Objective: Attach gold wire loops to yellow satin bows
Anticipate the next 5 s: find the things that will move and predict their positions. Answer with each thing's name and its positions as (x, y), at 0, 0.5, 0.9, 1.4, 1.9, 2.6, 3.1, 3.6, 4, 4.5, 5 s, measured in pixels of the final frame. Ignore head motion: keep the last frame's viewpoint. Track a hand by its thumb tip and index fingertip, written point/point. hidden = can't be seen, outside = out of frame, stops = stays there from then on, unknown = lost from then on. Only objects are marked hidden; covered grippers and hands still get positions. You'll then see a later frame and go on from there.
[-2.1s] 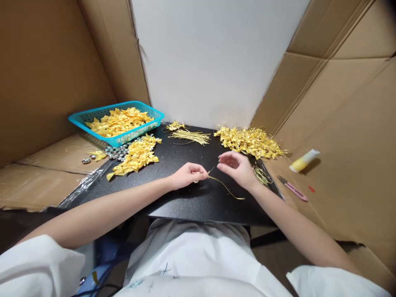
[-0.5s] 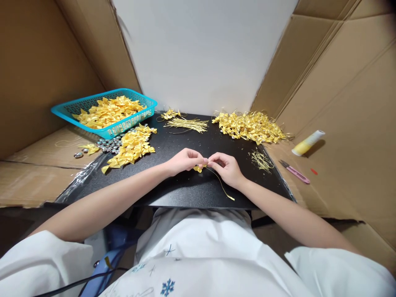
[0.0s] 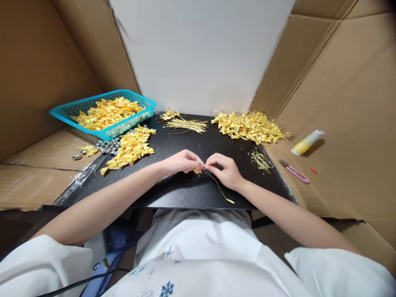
thin gold wire: (218, 185) (208, 188) (220, 182) (218, 185) (220, 187) (212, 192) (222, 184) (221, 186) (232, 192) hidden hidden
right hand: (206, 167)/(206, 170) (208, 164)/(208, 167) (209, 163)/(210, 165) (207, 167)/(208, 169) (207, 169)/(207, 172) (208, 169)/(208, 171) (210, 167)/(211, 170) (209, 169)/(211, 173) (210, 172)/(211, 175) (210, 171)/(213, 175) (210, 173)/(210, 179)

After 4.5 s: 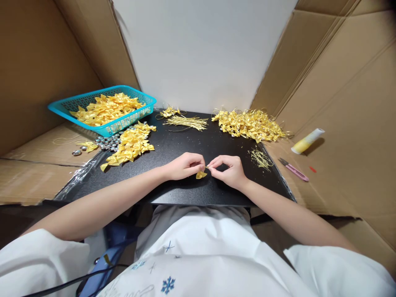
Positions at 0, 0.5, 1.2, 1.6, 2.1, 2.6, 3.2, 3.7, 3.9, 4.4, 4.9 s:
yellow satin bow: (201, 174) (201, 174) (202, 174) (204, 174) (203, 173) (210, 170) (211, 169) (208, 167) (207, 164) (209, 161) (208, 159)
left hand: (206, 168)/(202, 172) (205, 169)/(202, 173) (206, 170)/(203, 173) (205, 168)/(203, 170) (208, 166)/(203, 169) (206, 164)/(200, 168) (205, 163)/(200, 166) (207, 154)/(204, 160) (208, 155)/(207, 156) (206, 158)/(204, 157) (208, 159)/(208, 157)
right hand: (210, 169)/(213, 173) (210, 170)/(211, 176) (208, 171)/(208, 177) (209, 170)/(210, 174) (208, 170)/(210, 167) (214, 165)/(217, 162) (216, 165)/(219, 161) (210, 166)/(214, 162) (210, 163)/(214, 160) stops

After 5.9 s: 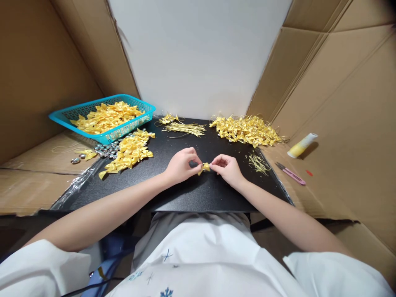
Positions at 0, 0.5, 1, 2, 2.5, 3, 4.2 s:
yellow satin bow: (205, 167) (208, 165) (206, 168) (202, 174) stops
right hand: (207, 166)/(213, 166) (207, 167)/(213, 166) (208, 169)/(212, 167) (207, 168)/(212, 168) (206, 169)/(206, 171) stops

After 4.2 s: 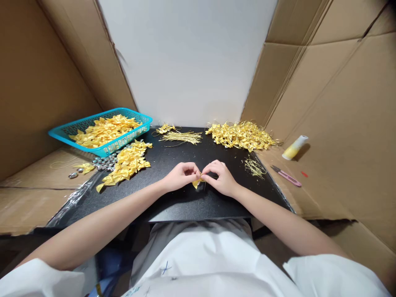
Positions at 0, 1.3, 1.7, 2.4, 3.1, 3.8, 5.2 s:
yellow satin bow: (198, 182) (196, 192) (198, 186) (194, 183) (193, 184) (205, 176) (201, 180)
left hand: (202, 177)/(197, 179) (205, 186)/(197, 191) (204, 174)/(201, 184) (203, 175)/(200, 184) (202, 177)/(199, 183) (203, 178)/(197, 177) (197, 171)/(201, 173)

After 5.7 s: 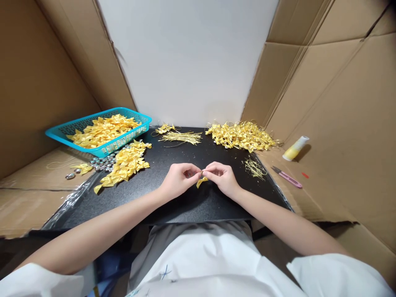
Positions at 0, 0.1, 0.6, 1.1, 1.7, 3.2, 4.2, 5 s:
right hand: (203, 173)/(204, 174) (203, 173)/(203, 174) (204, 174)/(204, 176) (205, 175)/(203, 179) (204, 177)/(202, 181) (206, 171)/(205, 173) (207, 172)/(205, 175) (207, 178)/(204, 183)

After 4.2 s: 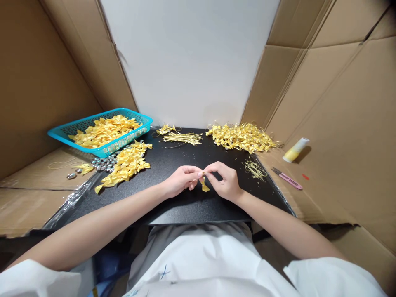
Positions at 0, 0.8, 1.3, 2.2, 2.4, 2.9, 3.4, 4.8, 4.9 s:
thin gold wire: hidden hidden hidden (209, 198) (191, 198) (179, 189) (183, 191) (210, 191) (210, 192)
right hand: (208, 173)/(205, 176) (208, 179)/(205, 184) (207, 180)/(205, 184) (208, 173)/(209, 176) (207, 173)/(208, 177) (208, 174)/(208, 177) (209, 175)/(208, 178) (206, 180)/(209, 188) (206, 181)/(209, 189)

